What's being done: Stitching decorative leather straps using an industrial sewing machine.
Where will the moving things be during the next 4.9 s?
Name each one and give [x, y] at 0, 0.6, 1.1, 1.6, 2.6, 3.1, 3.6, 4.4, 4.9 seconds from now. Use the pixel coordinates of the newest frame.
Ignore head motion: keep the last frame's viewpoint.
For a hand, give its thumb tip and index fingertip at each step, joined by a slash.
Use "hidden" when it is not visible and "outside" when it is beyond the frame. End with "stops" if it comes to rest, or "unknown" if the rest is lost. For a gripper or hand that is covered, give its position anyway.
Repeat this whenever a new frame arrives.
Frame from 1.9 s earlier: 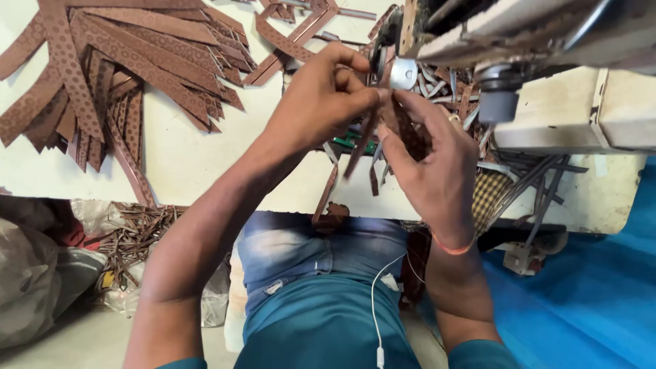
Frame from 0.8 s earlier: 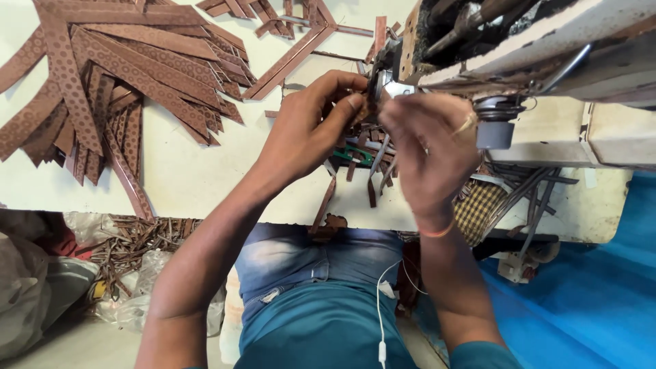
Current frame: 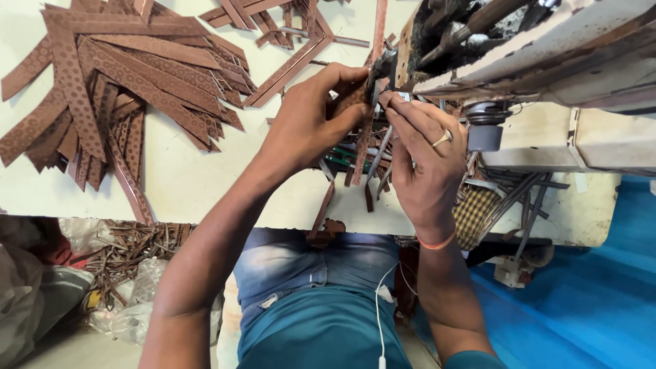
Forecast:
green thread snips: [343, 162] hidden hidden [337, 152] [354, 133] [327, 164] [351, 168] stops
brown patterned V-shaped leather strap: [367, 94] [361, 98] [371, 101] [371, 101] [371, 101] [373, 94] [360, 99] [364, 82] [363, 69]
brown leather strap with trim: [296, 93] [296, 93] [296, 93] [260, 103] [303, 55] hidden hidden hidden hidden
thin brown trim strip: [369, 108] [361, 91] [331, 83] [336, 83] [335, 73] [350, 97] [364, 119] [368, 115] [374, 121]
left hand: [363, 109]/[360, 72] [360, 121]/[360, 95] [356, 139]/[356, 110] [338, 96]/[332, 88] [308, 86]/[309, 81] [355, 79]/[365, 69] [357, 133]/[357, 101] [368, 125]/[360, 89] [359, 91]/[367, 82]
right hand: [399, 130]/[388, 109] [434, 185]/[436, 178] [359, 195]/[361, 184] [341, 160]/[347, 143] [367, 142]/[343, 154] [347, 175]/[357, 155] [393, 149]/[391, 107] [475, 162]/[493, 142] unknown

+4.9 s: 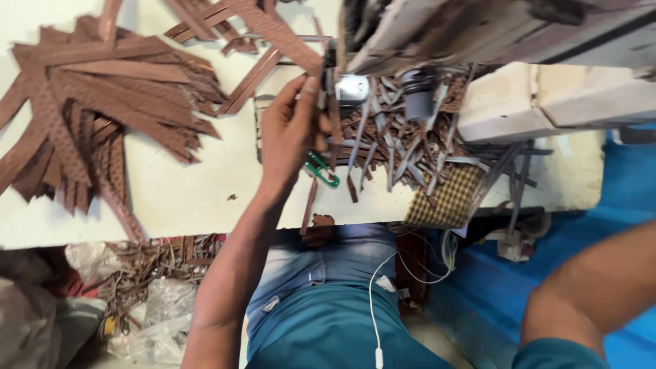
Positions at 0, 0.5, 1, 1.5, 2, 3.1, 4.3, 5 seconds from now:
brown patterned V-shaped leather strap: [313, 64] [290, 32] [294, 67] stops
brown patterned V-shaped leather strap: [33, 70] [33, 70] [33, 70] [33, 70] [33, 70] hidden [252, 176] [357, 222]
thin brown and grey trim strip: hidden hidden hidden hidden hidden [633, 219] [355, 186] [354, 203]
left hand: [313, 86]/[323, 76] [305, 34]/[320, 45] [305, 141]/[307, 135] [309, 139]/[307, 137] [319, 139]/[318, 136] [324, 147]/[323, 142] [227, 191]/[242, 183] [353, 226]/[356, 216]

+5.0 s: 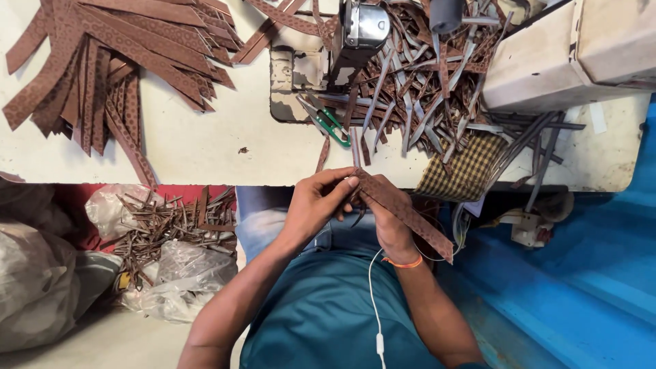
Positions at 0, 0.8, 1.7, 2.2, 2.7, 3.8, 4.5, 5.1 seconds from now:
brown patterned V-shaped leather strap: [359, 179] [350, 161] [370, 195] [376, 201] [373, 202] [361, 91] [342, 39] [335, 34]
thin brown and grey trim strip: [357, 159] [350, 164] [374, 170] [376, 177] [373, 180] [369, 63] [331, 54] [333, 50]
left hand: [353, 182]/[358, 174] [343, 164]/[347, 155] [367, 204]/[369, 188] [367, 206]/[368, 192] [361, 201]/[359, 195] [355, 87]/[342, 64] [332, 35]/[326, 22] [323, 30]/[326, 16]
right hand: [364, 189]/[357, 186] [361, 205]/[362, 194] [374, 186]/[373, 178] [377, 181]/[384, 170] [375, 171]/[391, 163] [361, 114]/[366, 65] [349, 64]/[350, 17] [347, 54]/[342, 39]

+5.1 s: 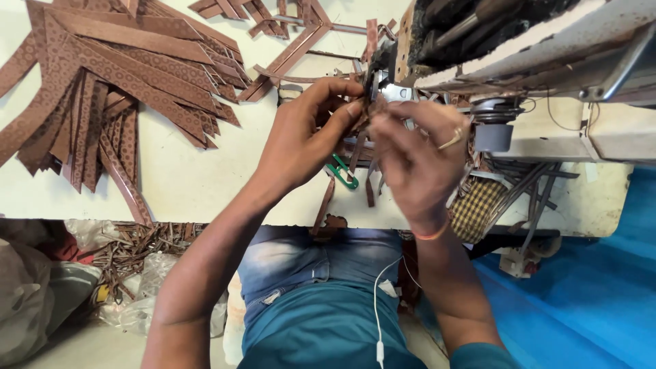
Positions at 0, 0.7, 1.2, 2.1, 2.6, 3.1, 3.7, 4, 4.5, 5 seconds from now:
green thread snips: [341, 171] [341, 171] [341, 171] [341, 171] [335, 164] [356, 166] [341, 131] [341, 133] [333, 161] [350, 176]
brown patterned V-shaped leather strap: [302, 81] [302, 81] [302, 81] [302, 81] [313, 53] [312, 36] [281, 75] [281, 76] hidden hidden
brown patterned V-shaped leather strap: [367, 108] [377, 98] [371, 85] [367, 97] stops
thin brown and grey trim strip: [364, 123] [367, 123] [371, 121] [345, 102] [333, 94] [330, 104] [311, 114] [313, 111] [332, 102] [366, 113]
left hand: [356, 105]/[358, 88] [369, 102]/[360, 76] [365, 98]/[365, 63] [359, 130]/[355, 120] [340, 98]/[316, 64] [336, 104]/[333, 66] [310, 122]/[308, 106] [309, 122]/[306, 106] [299, 13]/outside [362, 136]/[357, 99]
right hand: [377, 126]/[377, 118] [398, 130]/[393, 112] [403, 122]/[391, 97] [361, 205]/[358, 193] [331, 170]/[336, 156] [350, 179]/[350, 163] [342, 146]/[335, 142] [339, 146]/[334, 138] [335, 175]/[345, 156] [345, 179]/[350, 163]

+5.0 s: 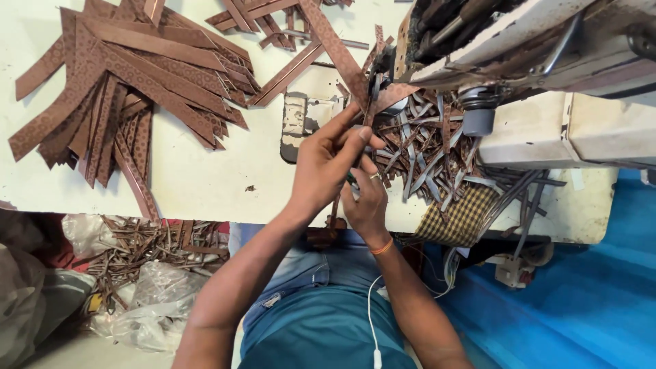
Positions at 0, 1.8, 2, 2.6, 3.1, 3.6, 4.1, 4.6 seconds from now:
green thread snips: [352, 179] [343, 168] stops
brown patterned V-shaped leather strap: [367, 100] [374, 58] [387, 46] [328, 77] stops
thin brown and grey trim strip: [367, 113] [422, 120] [422, 120] hidden hidden hidden hidden hidden
thin grey-backed trim strip: hidden hidden hidden hidden hidden [504, 93] [462, 144] [482, 150]
left hand: [363, 136]/[359, 106] [367, 76]/[376, 81] [380, 48]/[378, 73] [322, 157]/[330, 159] [336, 165]/[334, 163] stops

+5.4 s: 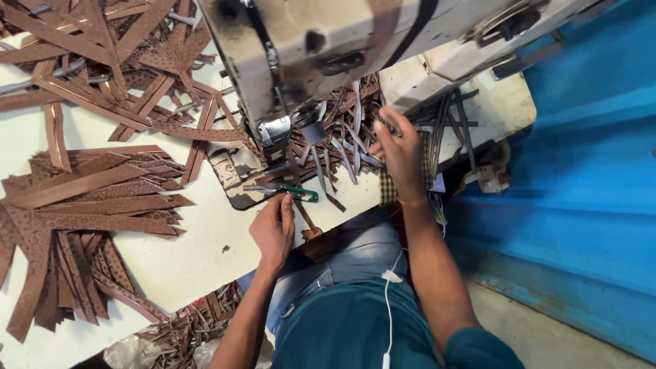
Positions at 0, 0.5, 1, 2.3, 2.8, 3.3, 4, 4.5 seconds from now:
thin grey-backed trim strip: [387, 128] [409, 126] [406, 125] hidden hidden hidden hidden hidden
thin dark grey trim strip: hidden hidden hidden hidden hidden [373, 93] [381, 140] [297, 218]
left hand: [290, 197]/[288, 196] [301, 192]/[297, 193] [303, 189]/[300, 192] [299, 192]/[296, 193] [302, 190]/[298, 190] [302, 193]/[299, 193] [308, 202]/[309, 198] [291, 212]/[293, 206]
right hand: [379, 124]/[385, 107] [349, 133]/[355, 108] [403, 122]/[407, 118] [404, 118]/[406, 108] [387, 144]/[385, 137] [374, 97]/[374, 93] [394, 139]/[402, 121] [315, 237]/[309, 232]

